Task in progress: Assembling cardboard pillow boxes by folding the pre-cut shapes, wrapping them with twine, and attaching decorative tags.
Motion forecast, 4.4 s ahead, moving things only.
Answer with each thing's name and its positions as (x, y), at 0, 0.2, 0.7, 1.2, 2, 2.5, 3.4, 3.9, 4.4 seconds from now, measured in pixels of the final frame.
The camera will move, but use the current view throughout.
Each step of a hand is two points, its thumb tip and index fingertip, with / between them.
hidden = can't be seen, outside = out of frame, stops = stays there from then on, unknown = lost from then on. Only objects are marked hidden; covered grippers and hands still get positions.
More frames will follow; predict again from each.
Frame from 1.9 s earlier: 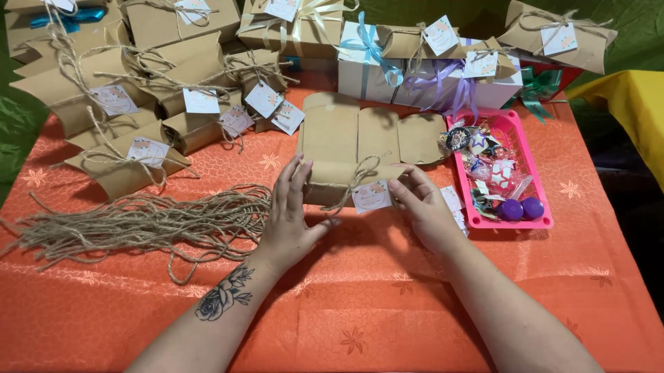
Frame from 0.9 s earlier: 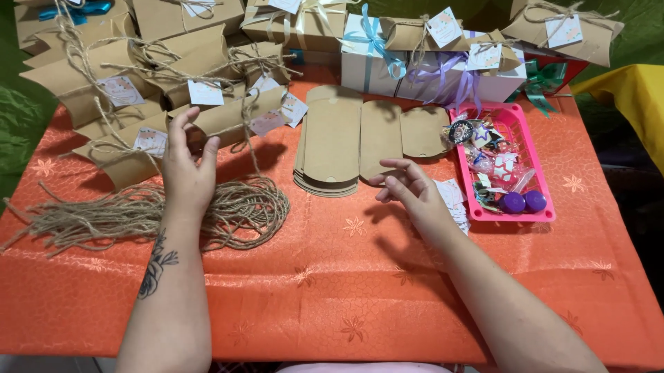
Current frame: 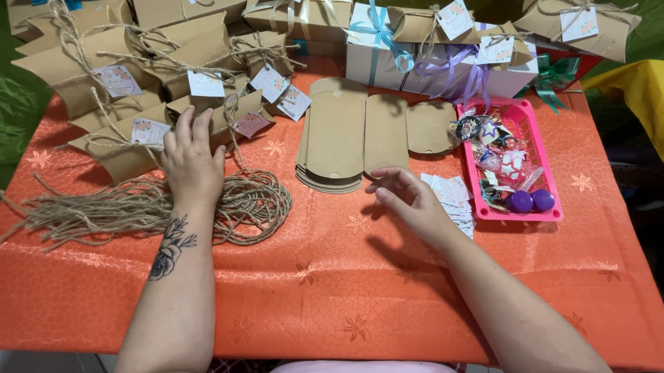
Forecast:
small kraft pillow box: (432, 126) (432, 126) (432, 126) (432, 126) (433, 123) (369, 139) (347, 199) stops
left hand: (221, 152)/(208, 115) (214, 149)/(207, 116) (203, 148)/(201, 116) (361, 234)/(373, 218) (347, 219)/(352, 211) (337, 196)/(307, 150) (358, 234)/(333, 171) (357, 239)/(338, 171) (358, 234)/(345, 172)
right hand: (374, 194)/(367, 175) (372, 194)/(365, 176) (370, 196)/(365, 178) (421, 173)/(426, 165) (419, 177)/(425, 151) (404, 180)/(395, 147) (370, 202)/(366, 188) (359, 214)/(362, 181) (345, 235)/(350, 183)

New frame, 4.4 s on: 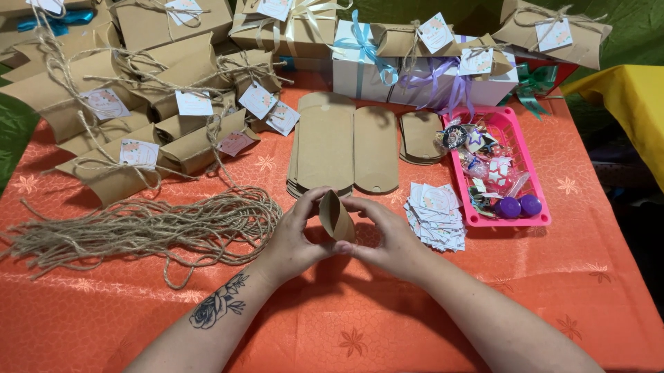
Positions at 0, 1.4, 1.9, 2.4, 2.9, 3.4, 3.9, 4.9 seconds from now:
small kraft pillow box: (336, 217) (346, 216) (334, 214) (331, 217) (334, 222) (335, 241) (334, 243) (322, 239)
left hand: (349, 249)/(333, 187) (352, 246)/(339, 184) (343, 238)/(336, 187) (341, 235)/(336, 188) (345, 243)/(339, 194) (341, 250)/(352, 204) (335, 245)/(355, 209) (312, 215)/(352, 226)
right hand: (336, 249)/(339, 198) (336, 246)/(344, 185) (334, 249)/(340, 193) (329, 258)/(336, 200) (330, 258)/(329, 204) (348, 240)/(342, 203) (351, 230)/(343, 211) (355, 223)/(354, 220)

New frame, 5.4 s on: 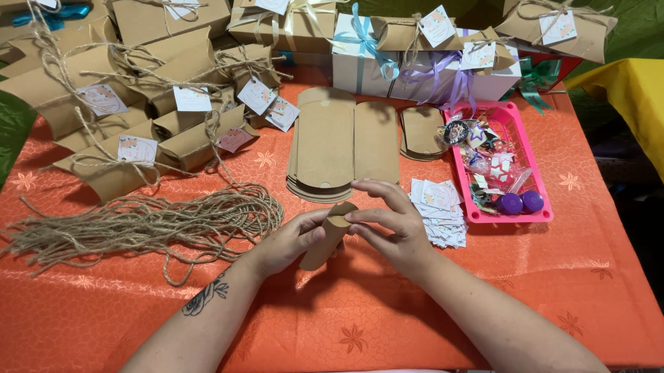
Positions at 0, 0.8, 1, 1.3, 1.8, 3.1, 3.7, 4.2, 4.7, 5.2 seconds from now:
small kraft pillow box: (328, 235) (339, 222) (338, 219) (344, 227) (347, 233) (344, 230) (342, 215) (354, 216) (352, 217) (355, 222)
left hand: (323, 229)/(350, 216) (355, 256)/(348, 193) (354, 249)/(347, 189) (353, 254)/(354, 199) (354, 261)/(356, 201) (354, 258)/(355, 199) (352, 243)/(350, 189) (349, 248)/(348, 193) (350, 243)/(351, 203) (353, 253)/(352, 197)
right hand: (349, 223)/(347, 217) (348, 236)/(348, 235) (347, 234)/(360, 196) (348, 227)/(349, 198) (360, 211)/(355, 209) (357, 209)/(353, 206) (354, 202)/(348, 191) (373, 193)/(366, 197) (371, 193)/(359, 197) (371, 195)/(355, 196)

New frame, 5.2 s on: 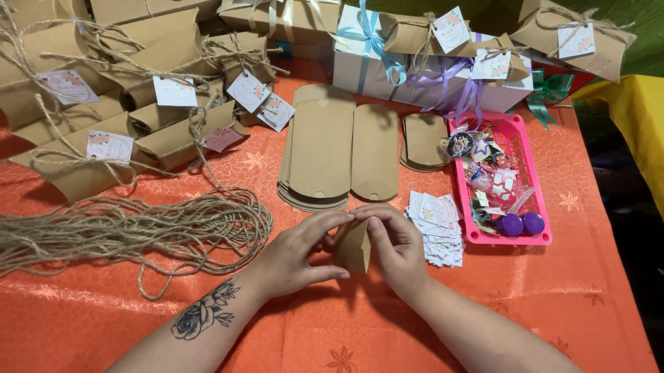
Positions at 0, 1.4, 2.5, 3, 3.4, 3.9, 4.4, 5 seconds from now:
small kraft pillow box: (353, 245) (342, 235) (343, 242) (344, 240) (336, 230) (339, 238) (340, 244) (334, 242)
left hand: (349, 277)/(351, 216) (338, 265)/(345, 206) (333, 263)/(346, 214) (342, 269)/(350, 212) (334, 260)/(336, 204) (336, 264)/(346, 210) (350, 273)/(349, 216) (337, 241)/(339, 207)
right hand: (372, 216)/(355, 216) (369, 216)/(354, 211) (352, 228)/(356, 223) (352, 226)/(351, 211) (342, 249)/(340, 200) (345, 238)/(345, 206) (358, 217)/(356, 206) (322, 276)/(345, 203)

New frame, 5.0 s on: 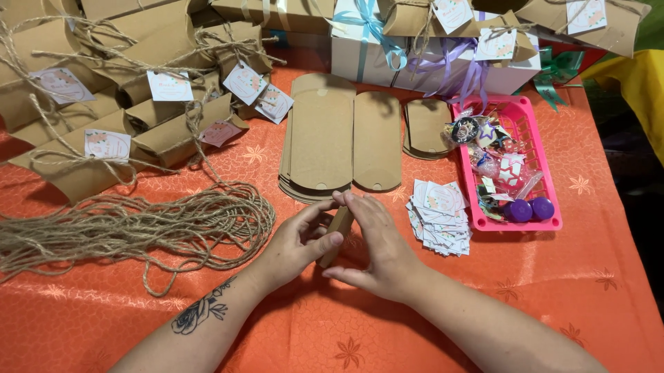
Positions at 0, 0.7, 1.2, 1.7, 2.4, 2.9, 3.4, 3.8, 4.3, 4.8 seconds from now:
pink trinket in clear wrapper: (486, 164) (486, 164) (486, 164) (486, 164) (495, 149) (437, 173) (376, 230) (351, 223) (349, 225) (341, 225)
left hand: (339, 234)/(340, 199) (352, 264)/(353, 203) (337, 264)/(341, 196) (342, 261)/(342, 196) (347, 260)/(341, 197) (345, 258)/(337, 199) (345, 255)/(342, 206) (347, 257)/(342, 197) stops
right hand: (324, 270)/(345, 195) (347, 226)/(339, 195) (398, 183)/(386, 172) (512, 158)/(503, 155) (500, 141)/(506, 150) (446, 178)/(449, 151) (370, 237)/(381, 217) (362, 229)/(362, 211) (357, 231)/(361, 229) (347, 245)/(349, 233)

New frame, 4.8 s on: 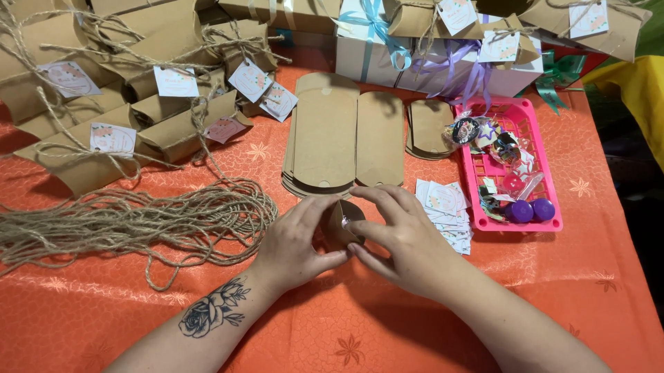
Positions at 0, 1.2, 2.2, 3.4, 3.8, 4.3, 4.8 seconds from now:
left hand: (349, 255)/(342, 197) (349, 235)/(347, 204) (338, 221)/(349, 192) (336, 218)/(351, 199) (338, 222)/(352, 200) (334, 222)/(349, 202) (326, 219)/(349, 200)
right hand: (352, 243)/(354, 231) (348, 223)/(344, 195) (356, 217)/(341, 202) (351, 224)/(340, 215) (343, 227)/(340, 218) (349, 226)/(339, 218) (366, 219)/(341, 217)

